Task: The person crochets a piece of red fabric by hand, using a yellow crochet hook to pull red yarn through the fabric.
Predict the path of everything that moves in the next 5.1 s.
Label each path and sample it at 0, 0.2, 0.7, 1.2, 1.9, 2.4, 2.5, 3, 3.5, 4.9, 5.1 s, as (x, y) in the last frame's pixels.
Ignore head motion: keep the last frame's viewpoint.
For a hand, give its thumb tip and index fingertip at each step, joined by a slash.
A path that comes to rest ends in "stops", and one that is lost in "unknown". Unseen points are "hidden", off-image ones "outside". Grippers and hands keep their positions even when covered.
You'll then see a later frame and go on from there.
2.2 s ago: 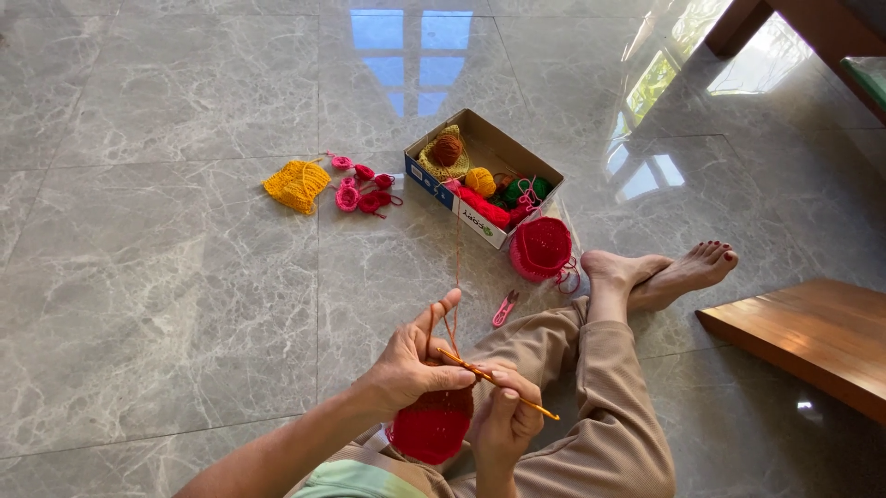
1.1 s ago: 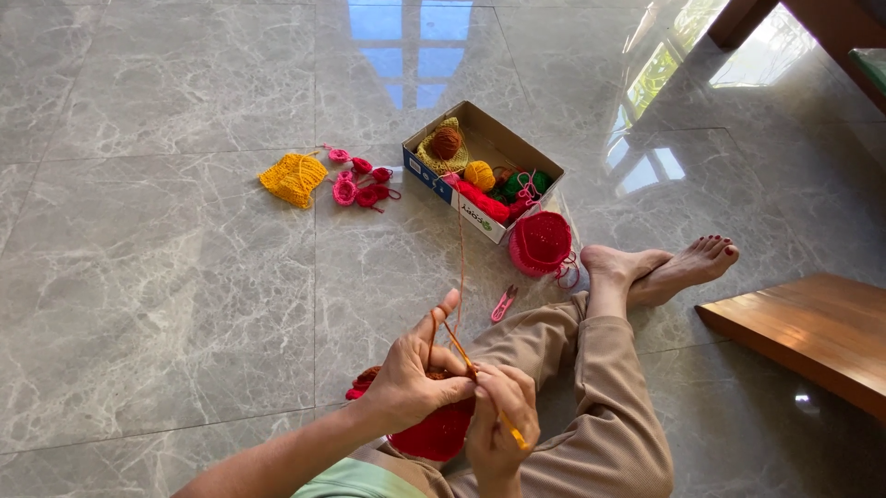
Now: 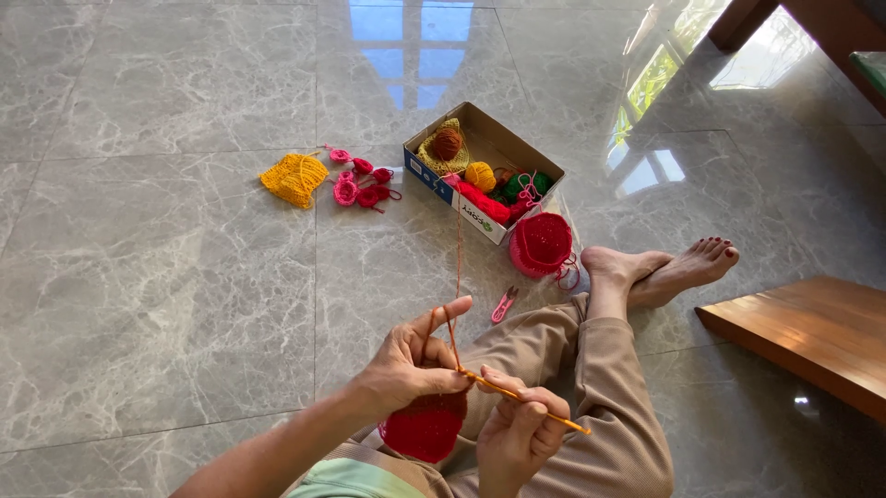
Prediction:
yellow crochet hook: (523, 400) (495, 397) (495, 403) (519, 421) (518, 377) (512, 378) (518, 379) (526, 396) (502, 377) (448, 338) (436, 324)
red and brown crocheted fabric: (424, 421) (430, 426) (434, 425) (430, 415) (436, 411) (437, 421) (430, 422) (417, 427) (440, 426) (335, 408) (355, 404)
rust-colored yarn strand: (458, 284) (462, 284) (468, 288) (471, 288) (470, 291) (470, 290) (467, 289) (462, 289) (466, 286) (274, 279) (287, 254)
left hand: (463, 383)/(471, 305) (469, 388)/(464, 301) (453, 384)/(471, 312) (445, 375)/(466, 315) (464, 376)/(481, 336) (469, 381)/(478, 329) (461, 381)/(475, 329) (446, 391)/(473, 339) (474, 388)/(477, 318) (260, 358)/(300, 352) (342, 411)/(295, 270)
right hand: (540, 412)/(525, 396) (487, 395)/(489, 387) (492, 410)/(490, 399) (522, 432)/(519, 411) (543, 382)/(525, 374) (534, 385)/(516, 372) (540, 385)/(525, 374) (547, 410)/(529, 391) (518, 384)/(503, 373) (475, 315)/(450, 321) (460, 307)/(440, 314)

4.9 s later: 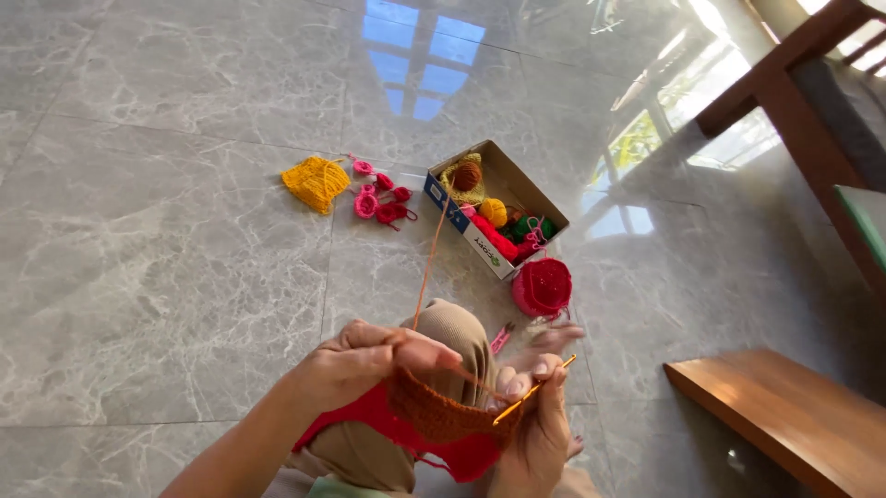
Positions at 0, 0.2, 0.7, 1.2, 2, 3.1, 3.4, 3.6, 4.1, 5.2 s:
yellow crochet hook: (534, 390) (524, 372) (519, 395) (507, 384) (510, 442) (505, 439) (485, 426) (523, 459) (511, 447) (529, 449)
red and brown crocheted fabric: (429, 422) (428, 419) (403, 438) (405, 452) (378, 421) (422, 467) (415, 467) (408, 462) (417, 477) (386, 462)
rust-colored yarn strand: (422, 290) (438, 271) (469, 288) (438, 336) (454, 319) (466, 324) (480, 326) (482, 324) (466, 324) (469, 331)
left hand: (391, 357)/(428, 365) (444, 430)/(441, 288) (460, 403)/(451, 303) (449, 421)/(463, 323) (432, 408)/(457, 346) (468, 431)/(474, 345) (466, 425)/(465, 338) (450, 430)/(474, 346) (469, 443)/(480, 356) (444, 441)/(481, 379)
right hand: (566, 377)/(543, 376) (552, 365)/(532, 364) (536, 425)/(532, 406) (532, 373)/(513, 375) (497, 433)/(495, 424) (510, 451)/(503, 432) (480, 447)/(480, 431) (536, 482)/(526, 450) (516, 461)/(507, 438) (547, 467)/(530, 443)

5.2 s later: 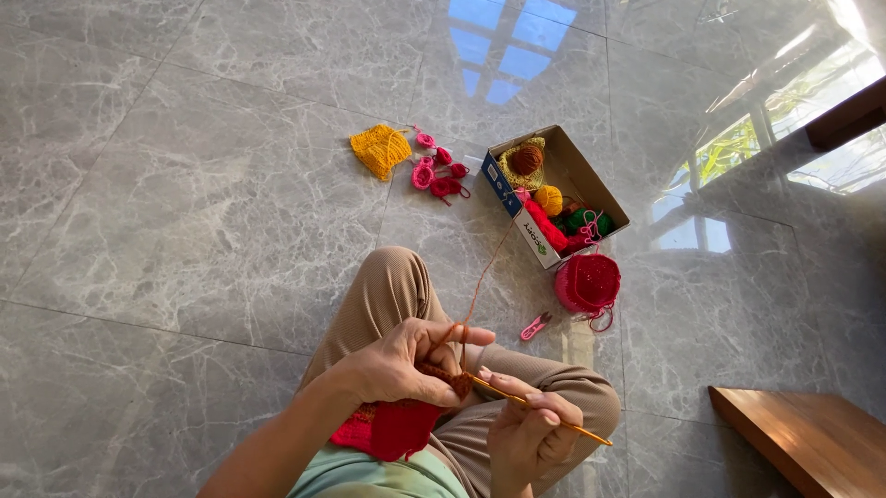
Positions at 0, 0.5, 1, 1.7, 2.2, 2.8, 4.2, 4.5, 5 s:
yellow crochet hook: (537, 408) (525, 385) (523, 381) (507, 382) (576, 442) (536, 389) (512, 405) (494, 410) (512, 417)
red and brown crocheted fabric: (399, 426) (401, 428) (411, 430) (436, 427) (466, 441) (485, 429) (446, 399) (451, 409) (450, 425)
rust-colored yarn strand: (475, 297) (488, 304) (482, 299) (455, 285) (464, 321) (493, 314) (478, 294) (487, 295) (486, 302)
left hand: (454, 403)/(488, 343) (434, 408)/(483, 376) (469, 401)/(478, 376) (444, 343)/(448, 323) (426, 418)/(446, 405) (483, 422)/(467, 289) (470, 398)/(449, 292) (473, 402)/(455, 301) (455, 369)/(474, 364)
right hand: (555, 424)/(537, 402) (557, 382)/(534, 380) (550, 381)/(530, 374) (533, 377)/(512, 377) (612, 424)/(584, 428) (565, 395)/(545, 384) (520, 412)/(511, 397) (483, 412)/(488, 402) (521, 444)/(520, 427)

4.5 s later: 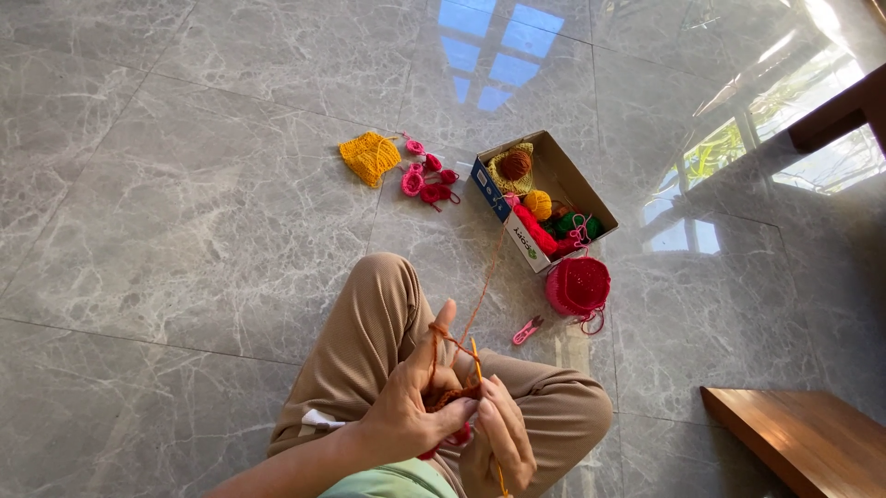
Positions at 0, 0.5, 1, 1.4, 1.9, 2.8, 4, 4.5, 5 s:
yellow crochet hook: (489, 415) (507, 422) (518, 413) (528, 416) (525, 425) (504, 391) (522, 413) (496, 445) (491, 432)
red and brown crocheted fabric: (446, 415) (445, 430) (453, 444) (435, 434) (411, 451) (437, 433) (404, 444) (437, 424) (431, 435)
rust-colored yarn strand: (480, 300) (480, 307) (488, 307) (475, 303) (485, 304) (467, 292) (463, 301) (462, 292) (467, 301)
left hand: (468, 407)/(448, 307) (450, 374)/(469, 369) (448, 429)/(477, 333) (462, 420)/(471, 329) (427, 423)/(473, 350) (444, 407)/(468, 346) (459, 429)/(454, 415) (463, 389)/(476, 327) (462, 416)/(489, 349)
right hand: (478, 417)/(483, 407) (516, 449)/(515, 431) (543, 432)/(530, 413) (551, 429)/(534, 409) (552, 436)/(534, 421) (530, 391)/(510, 386) (544, 413)/(521, 407) (484, 429)/(486, 421) (495, 464)/(493, 440)

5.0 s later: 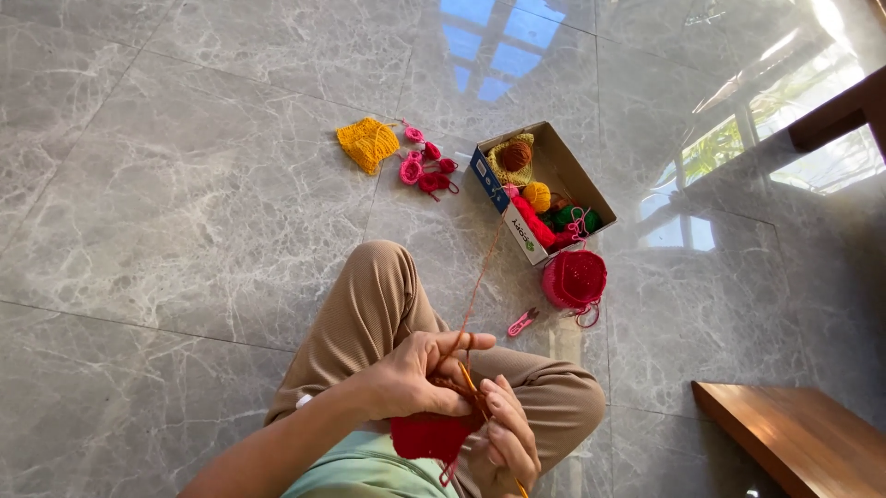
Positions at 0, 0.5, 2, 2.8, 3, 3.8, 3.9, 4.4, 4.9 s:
yellow crochet hook: (493, 429) (528, 406) (536, 417) (510, 434) (517, 441) (536, 421) (534, 413) (537, 420) (535, 439)
red and brown crocheted fabric: (433, 430) (428, 432) (438, 439) (429, 439) (423, 437) (425, 438) (438, 439) (428, 446) (410, 450)
left hand: (465, 412)/(493, 346) (461, 412)/(457, 379) (467, 403)/(487, 320) (465, 422)/(502, 339) (451, 412)/(492, 333) (465, 425)/(502, 370) (477, 418)/(506, 360) (465, 429)/(503, 361) (437, 427)/(497, 381)
right hand: (497, 460)/(495, 436) (554, 413)/(533, 400) (566, 431)/(542, 413) (523, 468)/(519, 436) (541, 479)/(527, 445) (568, 430)/(543, 417) (563, 426)/(543, 409) (565, 431)/(545, 415) (567, 458)/(545, 437)

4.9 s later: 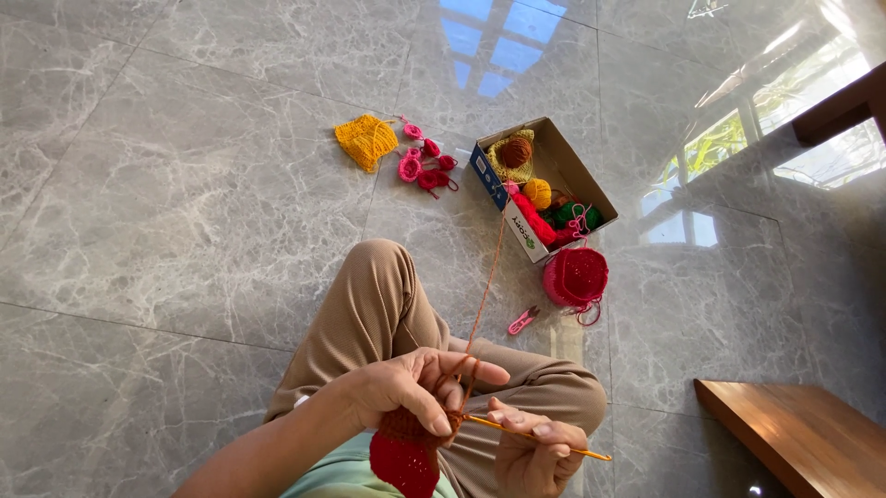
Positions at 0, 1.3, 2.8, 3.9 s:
yellow crochet hook: (534, 437) (524, 400) (512, 408) (512, 414)
red and brown crocheted fabric: (408, 450) (430, 443) (423, 439) (446, 435)
left hand: (436, 427)/(496, 379) (468, 427)/(493, 348) (450, 425)/(490, 366) (471, 402)/(466, 309)
right hand: (567, 456)/(545, 435) (552, 403)/(535, 391) (542, 401)/(531, 388) (521, 423)/(509, 406)

